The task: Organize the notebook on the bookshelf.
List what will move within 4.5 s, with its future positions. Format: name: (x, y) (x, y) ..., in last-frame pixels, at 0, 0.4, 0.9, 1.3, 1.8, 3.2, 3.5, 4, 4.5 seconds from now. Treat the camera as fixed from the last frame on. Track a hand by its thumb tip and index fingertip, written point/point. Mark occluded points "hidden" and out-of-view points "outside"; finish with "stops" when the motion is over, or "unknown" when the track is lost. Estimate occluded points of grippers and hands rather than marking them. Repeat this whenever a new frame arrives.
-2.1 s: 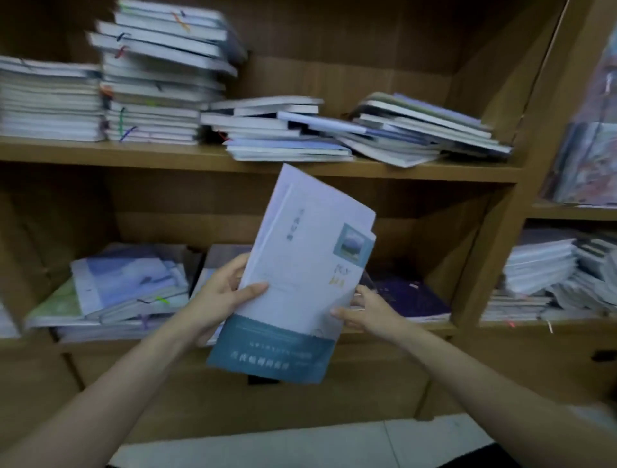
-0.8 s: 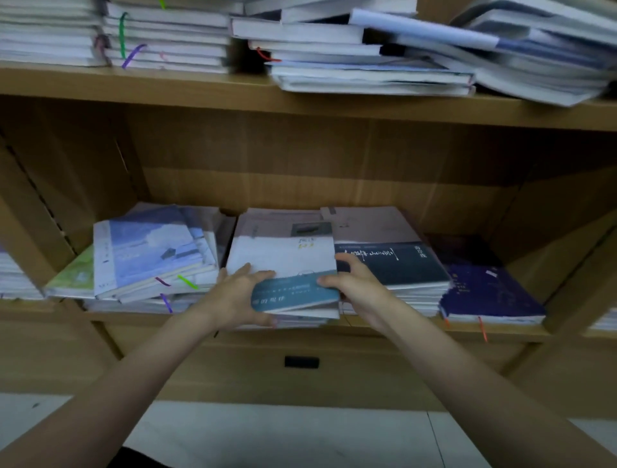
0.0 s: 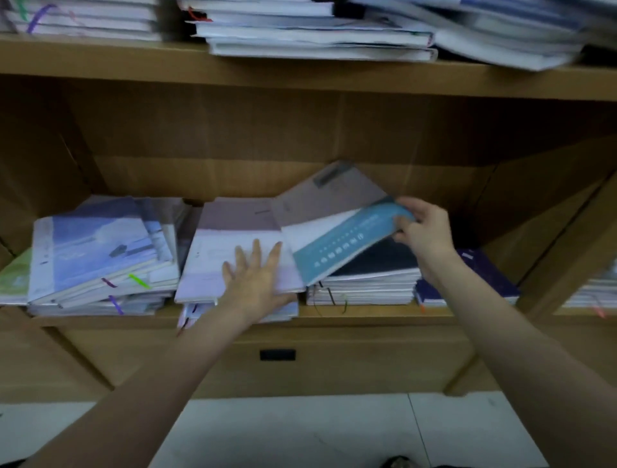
white notebook with teal band: (337, 220) (346, 237) (352, 234) (368, 239) (456, 270) (450, 255) stops
purple notebook with gold lettering: outside outside outside outside outside outside (514, 17) outside (467, 146)
left hand: (294, 290)/(278, 239) (299, 292)/(287, 240) (333, 276)/(322, 240) (342, 281)/(326, 240) (424, 278)/(431, 250) outside outside outside (388, 188)/(396, 158)
right hand: (394, 217)/(395, 199) (380, 252)/(397, 235) (389, 251)/(402, 234) (418, 256)/(435, 240) (501, 295)/(520, 302) outside (610, 28)/(594, 1) outside (614, 153)/(581, 155)

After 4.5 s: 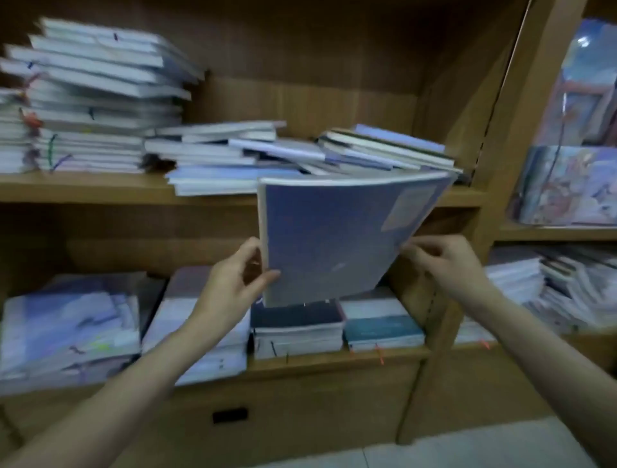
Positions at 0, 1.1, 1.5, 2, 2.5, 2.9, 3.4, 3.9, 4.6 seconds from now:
purple notebook with gold lettering: (342, 236) (275, 305) (211, 286) (216, 293) stops
light blue and navy notebook bundle: (386, 154) (386, 154) (386, 154) (386, 154) (386, 154) (365, 154) (375, 126) (329, 169) (268, 308)
left hand: (283, 269)/(282, 253) (229, 347)/(232, 319) (159, 306)/(159, 288) (211, 275)/(230, 267) (314, 155)/(319, 146) (331, 173)/(337, 152) (327, 171)/(314, 163) (313, 159)/(320, 150) (251, 260)/(250, 253)
right hand: (402, 243)/(393, 243) (309, 342)/(312, 307) (240, 315)/(246, 296) (318, 260)/(314, 249) (369, 155)/(380, 131) (376, 164)/(380, 146) (388, 114)/(393, 105) (344, 182)/(332, 170) (317, 302)/(320, 286)

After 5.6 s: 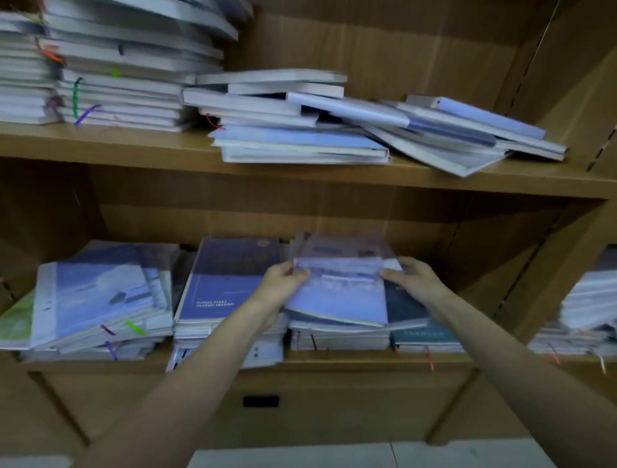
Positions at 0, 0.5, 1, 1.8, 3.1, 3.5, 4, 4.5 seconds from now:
white notebook with navy band: (390, 118) (390, 118) (390, 118) (410, 100) (247, 284) (226, 276) stops
white and blue notebook bundle with purple label: (301, 145) (301, 145) (301, 145) (301, 145) (301, 145) (301, 145) (301, 145) (277, 118)
left hand: (307, 273)/(310, 268) (290, 276)/(305, 262) (344, 145)/(357, 137) (346, 114)/(341, 100) (201, 300)/(213, 282) (248, 174)/(279, 153) (305, 137)/(293, 109) outside/(280, 110)
right hand: (375, 271)/(382, 269) (383, 273)/(379, 253) (435, 173)/(443, 132) (485, 121)/(478, 110) (298, 307)/(290, 293) (430, 176)/(413, 179) (372, 165)/(362, 112) (299, 125)/(304, 112)

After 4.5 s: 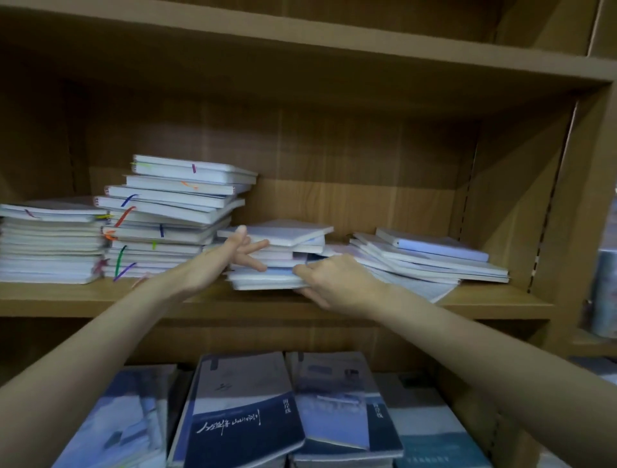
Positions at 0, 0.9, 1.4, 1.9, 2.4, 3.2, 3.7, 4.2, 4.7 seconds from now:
white and blue notebook bundle with purple label: (275, 278) (288, 225) (348, 291) outside (312, 370) (271, 390) stops
street-scene and butterfly notebook bundle: (429, 261) (429, 261) (429, 261) (429, 261) (429, 261) (429, 261) (429, 261) (423, 258) (412, 243)
small periwinkle notebook: (434, 245) (434, 245) (434, 245) (434, 245) (434, 245) (434, 245) (434, 245) (434, 245) (459, 247)
left hand: (248, 221)/(277, 269) (234, 201)/(259, 238) (227, 301)/(241, 306) outside/(214, 445) (222, 398)/(226, 392) (279, 281)/(291, 272) (361, 265)/(361, 248) (385, 259)/(374, 247) (348, 268)/(356, 258)
right hand: (292, 280)/(295, 266) (332, 212)/(332, 207) (436, 321)/(404, 293) outside (327, 396)/(333, 394) (393, 308)/(390, 296) (414, 264)/(420, 250) (410, 272)/(421, 261) (425, 241)/(420, 237)

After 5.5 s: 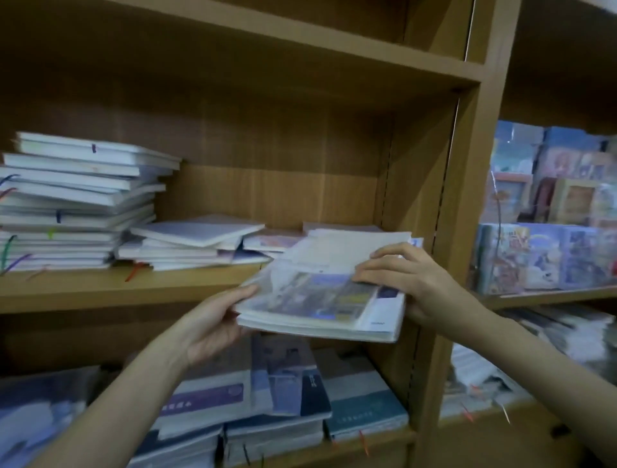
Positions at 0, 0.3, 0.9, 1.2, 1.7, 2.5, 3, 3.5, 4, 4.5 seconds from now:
street-scene and butterfly notebook bundle: (328, 285) (324, 310) (292, 454) (283, 459) (271, 449) (283, 419) (263, 421) (262, 419) (244, 388) (232, 410)
left hand: (273, 291)/(282, 291) (255, 320)/(264, 305) outside/(246, 419) (230, 443)/(242, 428) (207, 434)/(213, 399) (194, 420)/(201, 390) (207, 434)/(216, 388) (210, 438)/(215, 403) (183, 421)/(183, 388) (180, 387)/(183, 398)
right hand: (373, 298)/(352, 271) (381, 318)/(388, 282) (326, 425)/(336, 388) (322, 422)/(320, 408) (304, 417)/(298, 403) (341, 375)/(339, 379) (291, 394)/(293, 389) (298, 381)/(320, 354) (290, 368)/(294, 341) (266, 363)/(273, 368)

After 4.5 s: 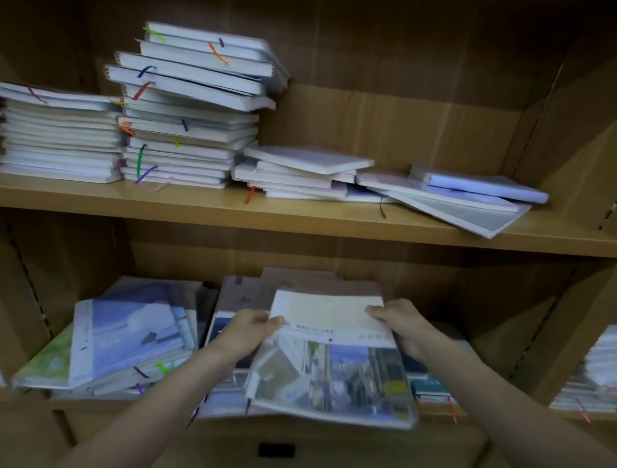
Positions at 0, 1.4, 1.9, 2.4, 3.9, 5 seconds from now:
street-scene and butterfly notebook bundle: (331, 345) (282, 306) stops
balloon and grid-pattern notebook bundle: (448, 201) (424, 194) (428, 161) (540, 154) (411, 418) (334, 343)
left hand: (285, 314)/(288, 324) (352, 188)/(353, 178) (355, 188)/(355, 167) (381, 234)/(404, 241) (369, 404)/(370, 381) (252, 333)/(260, 323)
right hand: (364, 308)/(367, 313) (473, 213)/(470, 181) (514, 140)/(480, 129) outside (463, 362)/(446, 370) (395, 341)/(390, 322)

